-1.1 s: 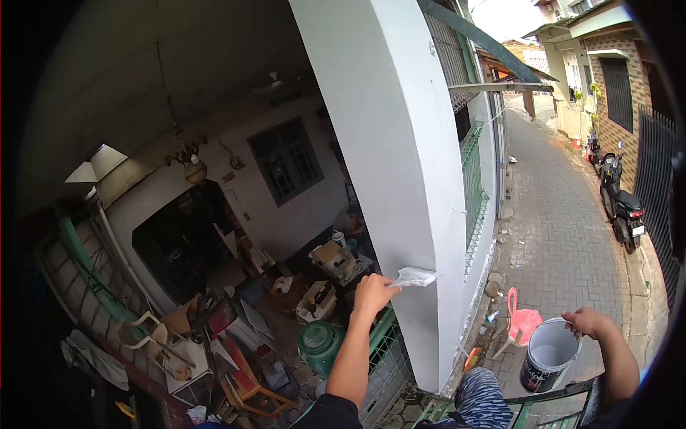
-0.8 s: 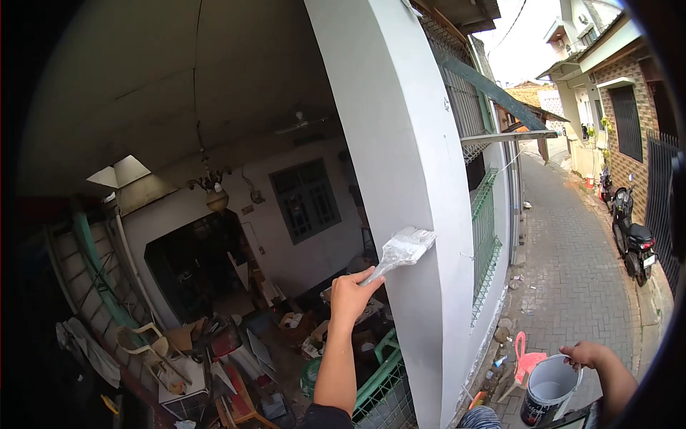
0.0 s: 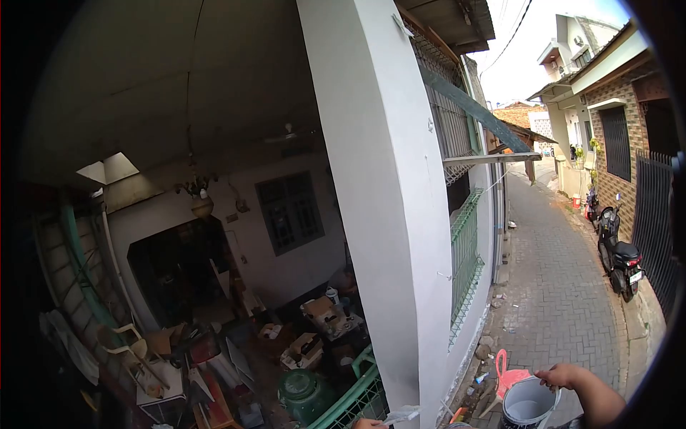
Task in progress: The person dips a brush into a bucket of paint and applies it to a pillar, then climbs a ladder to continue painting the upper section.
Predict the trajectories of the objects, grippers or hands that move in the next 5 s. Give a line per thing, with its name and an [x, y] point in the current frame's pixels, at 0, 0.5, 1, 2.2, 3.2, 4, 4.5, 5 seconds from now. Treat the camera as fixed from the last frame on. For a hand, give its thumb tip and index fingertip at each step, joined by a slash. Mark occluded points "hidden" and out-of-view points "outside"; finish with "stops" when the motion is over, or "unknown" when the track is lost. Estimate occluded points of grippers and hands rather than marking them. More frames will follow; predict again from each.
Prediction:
wide paint brush: [401, 415] [426, 402] [440, 418] [394, 409] [430, 420] [488, 405] [484, 401] [498, 404]
black paint bucket: [528, 405] [528, 408] [516, 407] [522, 399] [522, 395] [525, 393] [532, 385] [527, 381]
left hand: [385, 425]/[384, 423] [408, 416]/[408, 412] outside outside/[386, 427] outside [473, 415]/[468, 416] [471, 410]/[465, 412] [484, 410]/[481, 412]
right hand: [537, 375]/[543, 387] [531, 380]/[538, 390] [529, 388]/[542, 394] [537, 390]/[549, 388] [536, 393]/[547, 389] [539, 394]/[551, 389] [545, 386]/[557, 385] [541, 375]/[555, 381]

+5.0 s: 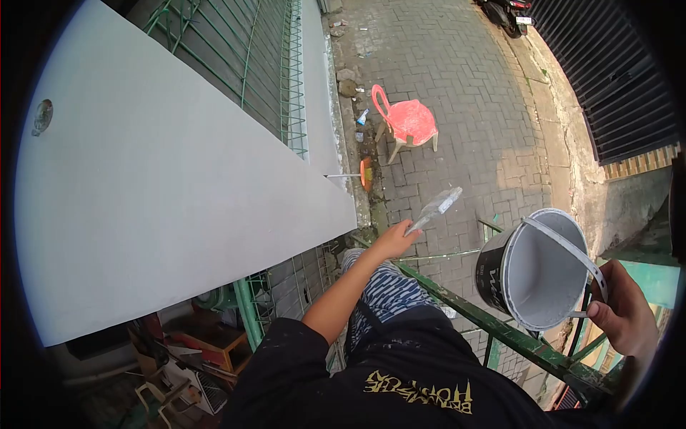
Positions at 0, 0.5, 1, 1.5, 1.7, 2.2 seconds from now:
wide paint brush: [434, 209] [410, 249] [353, 302] [222, 278] [241, 271] [217, 290]
black paint bucket: [534, 270] [497, 306] [502, 294] [515, 278] [511, 278] [505, 290]
left hand: [419, 230]/[412, 226] [398, 270]/[392, 263] [352, 327]/[345, 315] [245, 304]/[230, 299] [256, 297]/[243, 292] [223, 308]/[212, 300]
right hand: [587, 310]/[595, 291] [572, 318]/[584, 296] [577, 290]/[591, 278] [586, 270]/[601, 259] [585, 269]/[594, 260] [584, 299]/[579, 276]

